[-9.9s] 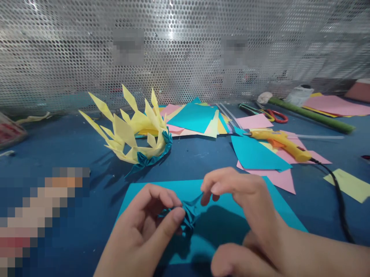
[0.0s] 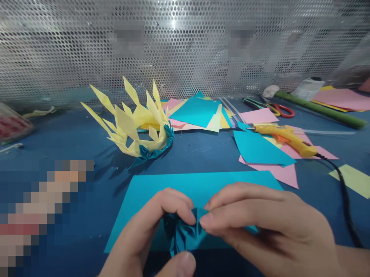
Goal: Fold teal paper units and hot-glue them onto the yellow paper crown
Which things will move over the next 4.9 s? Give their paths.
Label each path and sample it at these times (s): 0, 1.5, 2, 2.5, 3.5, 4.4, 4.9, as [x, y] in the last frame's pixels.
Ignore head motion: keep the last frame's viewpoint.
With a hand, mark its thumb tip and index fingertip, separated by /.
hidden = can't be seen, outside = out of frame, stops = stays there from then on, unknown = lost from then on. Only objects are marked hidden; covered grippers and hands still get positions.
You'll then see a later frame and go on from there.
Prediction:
folded teal paper flower unit: [186, 231] [192, 268] [190, 265] [183, 239] [199, 218] [201, 230] [194, 206]
left hand: [192, 248]/[191, 227] [207, 273]/[201, 263] outside/[206, 264] [194, 267]/[196, 227] [203, 225]/[184, 233] [204, 237]/[182, 230] [187, 202]/[180, 189]

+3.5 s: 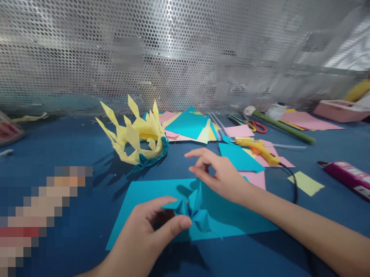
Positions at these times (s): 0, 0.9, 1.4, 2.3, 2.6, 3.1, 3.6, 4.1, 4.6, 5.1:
folded teal paper flower unit: [191, 211] [192, 215] [187, 201] [188, 205] [190, 203] stops
yellow hot glue gun: [257, 148] [256, 147] [256, 146] [240, 147] [233, 165] [224, 173] [224, 176] [228, 175] [232, 176] [233, 176]
left hand: [193, 215]/[179, 224] [194, 217]/[178, 218] [183, 196]/[176, 190] [183, 201]/[176, 199] stops
right hand: [192, 169]/[186, 159] [210, 147]/[199, 140] [255, 142]/[254, 139] [243, 164]/[243, 158] [227, 180]/[233, 176] [228, 180]/[231, 178] [223, 178]/[226, 177] [227, 177]/[230, 175] [229, 176]/[232, 174] [230, 175]/[235, 174]

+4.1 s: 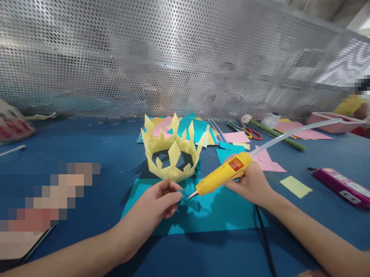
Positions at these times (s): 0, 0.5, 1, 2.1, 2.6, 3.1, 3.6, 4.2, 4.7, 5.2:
yellow hot glue gun: [225, 174] [228, 174] [229, 175] [227, 174] [225, 171] [231, 177] [229, 180] [235, 183] [239, 183] [241, 181]
right hand: [224, 176]/[226, 174] [225, 175]/[228, 173] [226, 175]/[231, 174] [225, 174]/[227, 173] [226, 170]/[228, 170] [227, 172]/[229, 175] [227, 174]/[228, 179] [230, 176]/[233, 179] [234, 173]/[235, 176] [235, 174]/[237, 175]

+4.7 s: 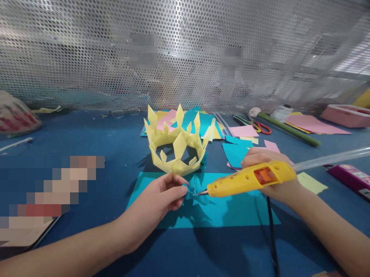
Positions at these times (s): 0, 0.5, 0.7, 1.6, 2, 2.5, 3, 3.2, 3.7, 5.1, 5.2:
folded teal paper flower unit: [194, 189] [194, 189] [195, 189] [202, 195] [195, 188] [195, 187] [214, 186] [208, 197] [204, 202] [187, 184] [187, 184]
yellow paper crown: [177, 148] [177, 148] [177, 148] [177, 148] [177, 148] [177, 148] [177, 148] [178, 148] [159, 162] [154, 161] [155, 162]
yellow hot glue gun: [251, 178] [253, 176] [249, 177] [266, 156] [270, 150] stops
left hand: [190, 186]/[185, 187] [190, 186]/[185, 186] [189, 186]/[186, 186] [196, 190]/[192, 187] [183, 180]/[185, 179] [184, 180]/[185, 177] [168, 166]/[153, 146] [168, 168]/[165, 147] [172, 195]/[177, 181] [176, 214]/[192, 203] [175, 215]/[192, 200]

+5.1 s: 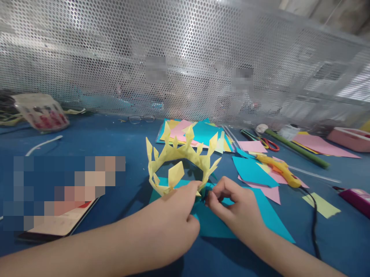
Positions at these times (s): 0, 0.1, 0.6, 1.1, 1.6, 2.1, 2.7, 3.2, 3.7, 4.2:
folded teal paper flower unit: [206, 192] [206, 192] [205, 191] [202, 192] [202, 191] [203, 190] [203, 191] [207, 171] [215, 177] [212, 172]
yellow paper crown: [180, 168] [180, 168] [181, 168] [180, 168] [179, 167] [179, 167] [179, 166] [182, 152] [204, 156] [209, 155]
left hand: [202, 218]/[217, 210] [200, 219]/[215, 207] [193, 223]/[204, 204] [194, 220]/[203, 204] [189, 213]/[202, 196] [190, 213]/[204, 193] [191, 214]/[203, 191] [205, 179]/[194, 177] [216, 178]/[198, 149] [243, 218]/[212, 221]
right hand: [211, 193]/[217, 204] [210, 193]/[216, 203] [210, 192]/[213, 202] [207, 190]/[210, 200] [206, 192]/[209, 200] [207, 191]/[209, 200] [206, 190]/[209, 200] [219, 209]/[219, 216] [225, 181]/[216, 186] [224, 178]/[227, 187]

